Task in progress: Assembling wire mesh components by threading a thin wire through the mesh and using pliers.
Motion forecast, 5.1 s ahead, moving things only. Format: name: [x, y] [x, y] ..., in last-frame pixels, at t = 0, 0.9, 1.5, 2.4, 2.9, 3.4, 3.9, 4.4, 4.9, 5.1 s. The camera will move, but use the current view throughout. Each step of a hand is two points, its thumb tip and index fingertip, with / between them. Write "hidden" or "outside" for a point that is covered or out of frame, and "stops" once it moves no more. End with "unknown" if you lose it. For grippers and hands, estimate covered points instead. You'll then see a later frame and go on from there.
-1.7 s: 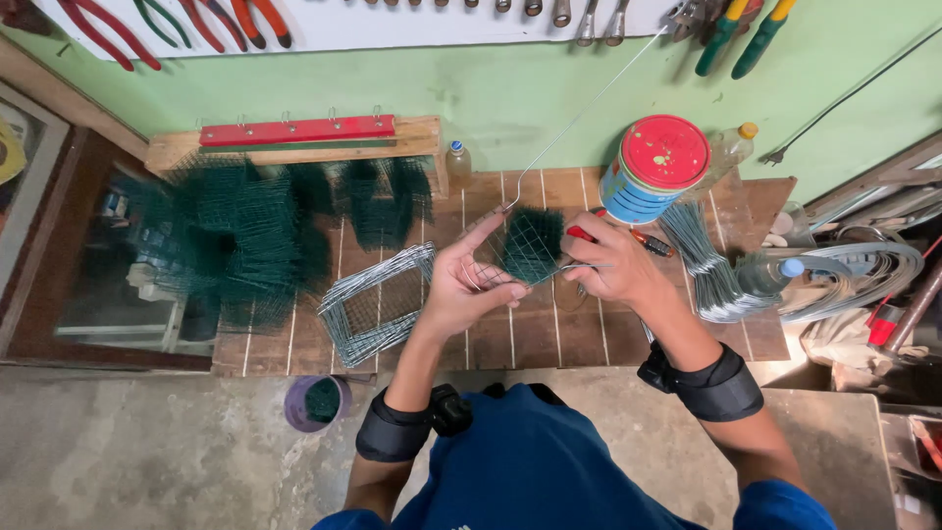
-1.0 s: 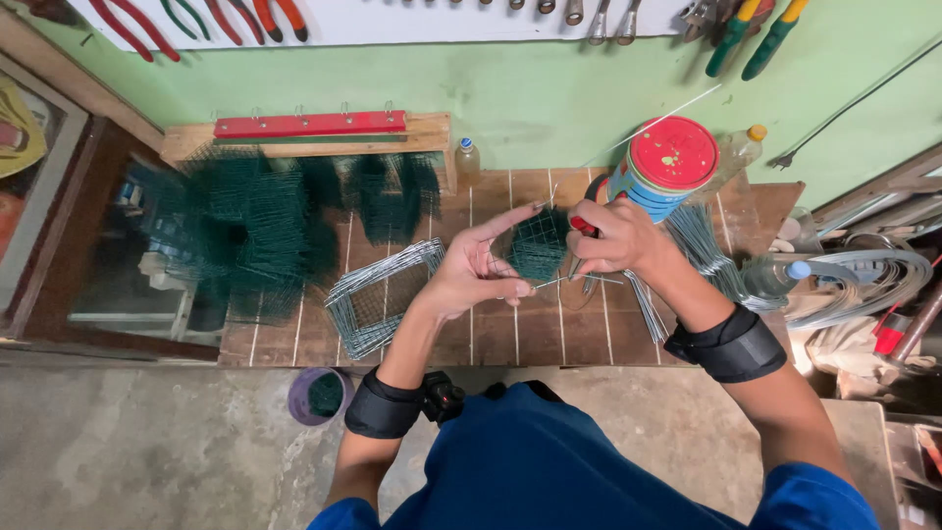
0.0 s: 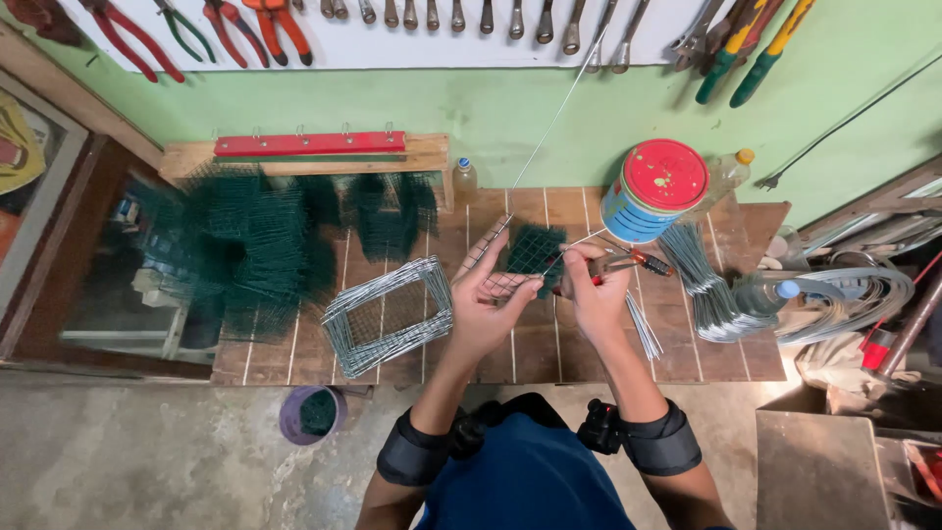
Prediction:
wire mesh piece on a bent silver wire frame: [523, 256] [507, 271] [510, 242] [536, 228] [539, 215] [541, 207] [558, 208] [556, 215] [541, 217] [540, 219]
red and black handled pliers: [601, 271] [550, 260] [568, 252] [598, 222] [597, 215] [591, 264] [615, 257] [624, 251] [596, 272] [593, 271]
left hand: [532, 280]/[506, 230] [476, 270]/[476, 245] [502, 268]/[470, 248] [526, 254]/[520, 255] [529, 243]/[530, 246] [528, 234]/[525, 220] [546, 236]/[545, 223] [547, 243]/[547, 230] [527, 245]/[523, 227] [528, 249]/[523, 230]
right hand: [571, 255]/[568, 253] [529, 256]/[527, 265] [551, 244]/[551, 232] [578, 213]/[572, 212] [580, 197]/[572, 189] [557, 256]/[563, 242] [579, 251]/[584, 235] [591, 262]/[584, 246] [565, 263]/[566, 250] [563, 261]/[561, 253]

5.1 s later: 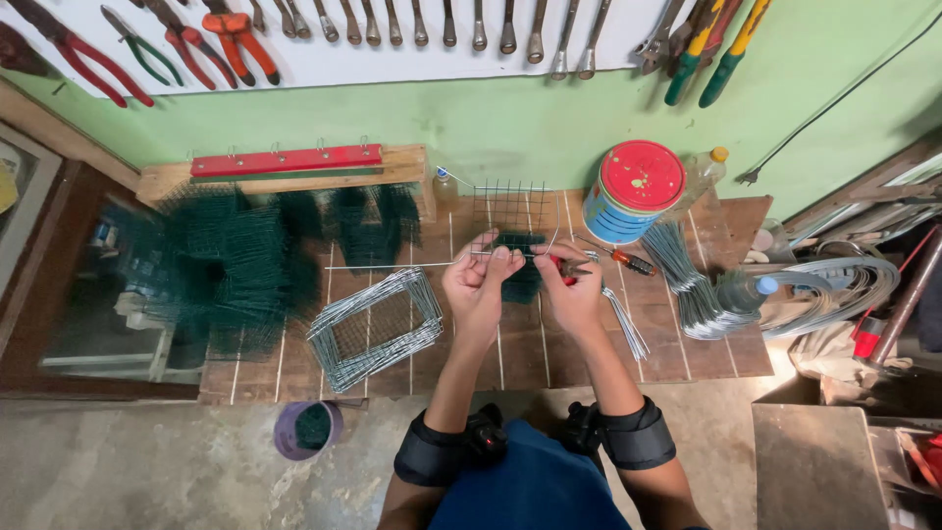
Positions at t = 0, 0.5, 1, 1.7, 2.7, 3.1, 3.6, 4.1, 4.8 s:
red and black handled pliers: [568, 268] [560, 262] [568, 264] [562, 264] [536, 269] [534, 264] [543, 256] [549, 246] [548, 257]

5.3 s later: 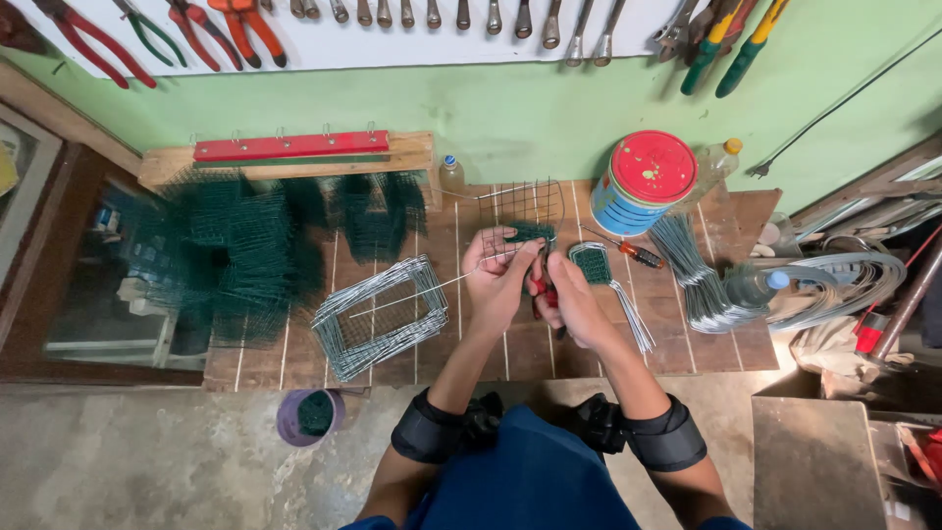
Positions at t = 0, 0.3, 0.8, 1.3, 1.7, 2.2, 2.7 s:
red and black handled pliers: [545, 287] [544, 292] [540, 296] [537, 277] [549, 268] [555, 265] [566, 247]
right hand: [558, 253]/[540, 279] [557, 251]/[541, 282] [553, 257]/[537, 285] [544, 258]/[538, 275] [548, 260]/[547, 267] [548, 264]/[549, 262] [543, 259]/[559, 245]

